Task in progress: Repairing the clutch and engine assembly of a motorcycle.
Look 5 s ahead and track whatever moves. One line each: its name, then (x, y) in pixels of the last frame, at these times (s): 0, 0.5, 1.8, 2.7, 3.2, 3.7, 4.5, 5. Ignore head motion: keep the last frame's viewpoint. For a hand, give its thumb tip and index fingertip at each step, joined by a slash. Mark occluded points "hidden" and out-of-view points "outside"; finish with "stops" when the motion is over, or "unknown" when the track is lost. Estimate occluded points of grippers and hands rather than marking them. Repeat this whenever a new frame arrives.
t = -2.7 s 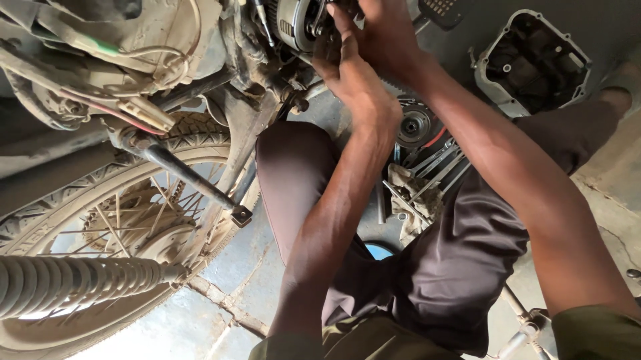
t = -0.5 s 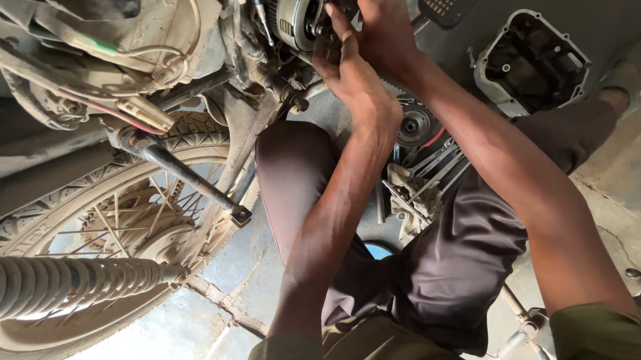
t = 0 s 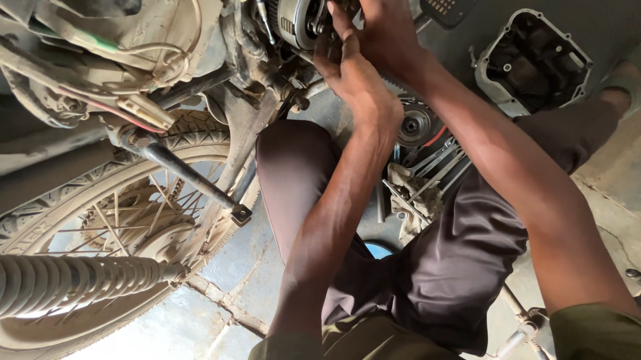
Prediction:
left hand: (348, 35)/(322, 32) (343, 35)/(322, 32) (337, 39)/(316, 35) (329, 46)/(317, 37) (326, 49)/(321, 34) stops

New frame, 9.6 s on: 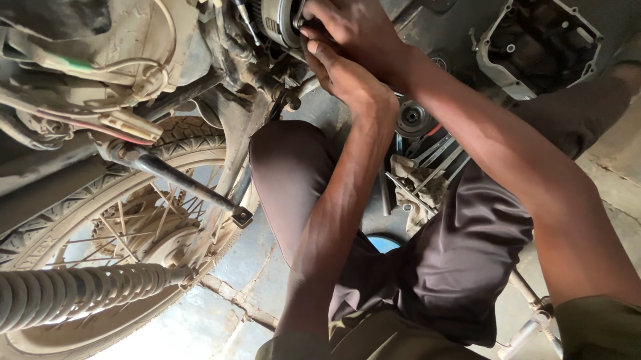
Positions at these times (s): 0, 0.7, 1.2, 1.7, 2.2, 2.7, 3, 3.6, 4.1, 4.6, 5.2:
metal clutch lifter plate with bolts: hidden hidden (314, 13) (314, 13) (304, 5) (300, 5) (297, 4) (297, 8) (295, 7) (296, 6) (296, 12)
left hand: (313, 46)/(308, 27) (312, 53)/(310, 33) (307, 55)/(306, 41) (302, 59)/(310, 42) (281, 60)/(304, 37) (278, 62)/(298, 34) (278, 64)/(295, 35) (274, 68)/(300, 37) (274, 68)/(297, 35) (277, 68)/(298, 40) (275, 70)/(298, 41)
right hand: (309, 30)/(319, 21) (309, 28)/(308, 18) (340, 39)/(340, 12) (336, 44)/(339, 29) (320, 34)/(326, 21) (313, 25)/(317, 25) (311, 34)/(316, 26) (309, 38)/(309, 30) (303, 35)/(314, 37) (308, 38)/(308, 32) (313, 46)/(309, 33)

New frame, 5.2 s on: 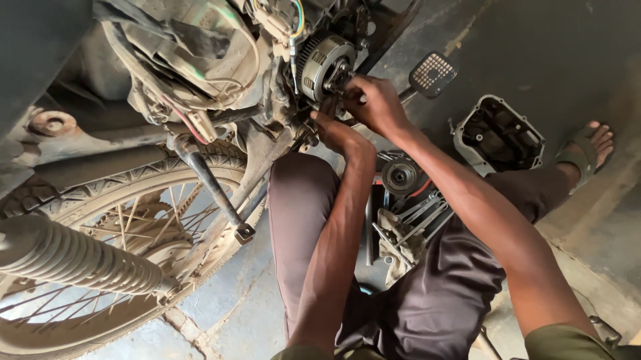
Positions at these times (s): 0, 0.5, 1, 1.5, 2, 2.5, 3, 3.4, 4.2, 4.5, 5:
left hand: (311, 113)/(332, 97) (312, 112)/(333, 96) (315, 113)/(335, 97) (314, 112)/(334, 95) (314, 113)/(335, 95) (316, 111)/(337, 95) (314, 113)/(334, 100) (314, 113)/(332, 102) (343, 107)/(338, 100) stops
right hand: (346, 101)/(346, 92) (339, 102)/(349, 92) (342, 102)/(349, 95) (346, 95)/(352, 89) (348, 95)/(355, 87) (346, 88)/(352, 86) (344, 88)/(352, 95) (350, 88)/(355, 97) (356, 78)/(365, 75) (353, 81)/(362, 92) (353, 80)/(365, 93)

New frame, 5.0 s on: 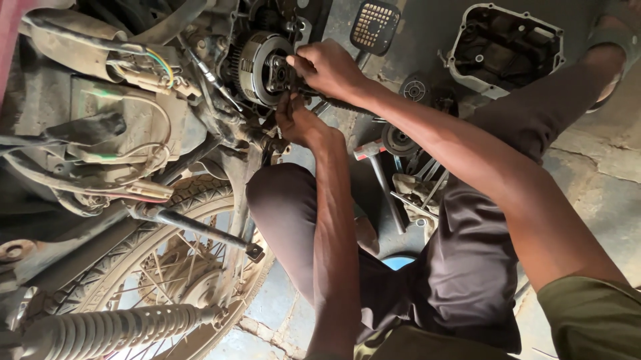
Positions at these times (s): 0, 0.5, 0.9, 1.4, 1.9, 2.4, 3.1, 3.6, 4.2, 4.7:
right hand: (290, 64)/(309, 70) (291, 62)/(306, 65) (292, 63)/(305, 65) (292, 65)/(307, 69) (291, 69)/(303, 66) (290, 71)/(299, 61) stops

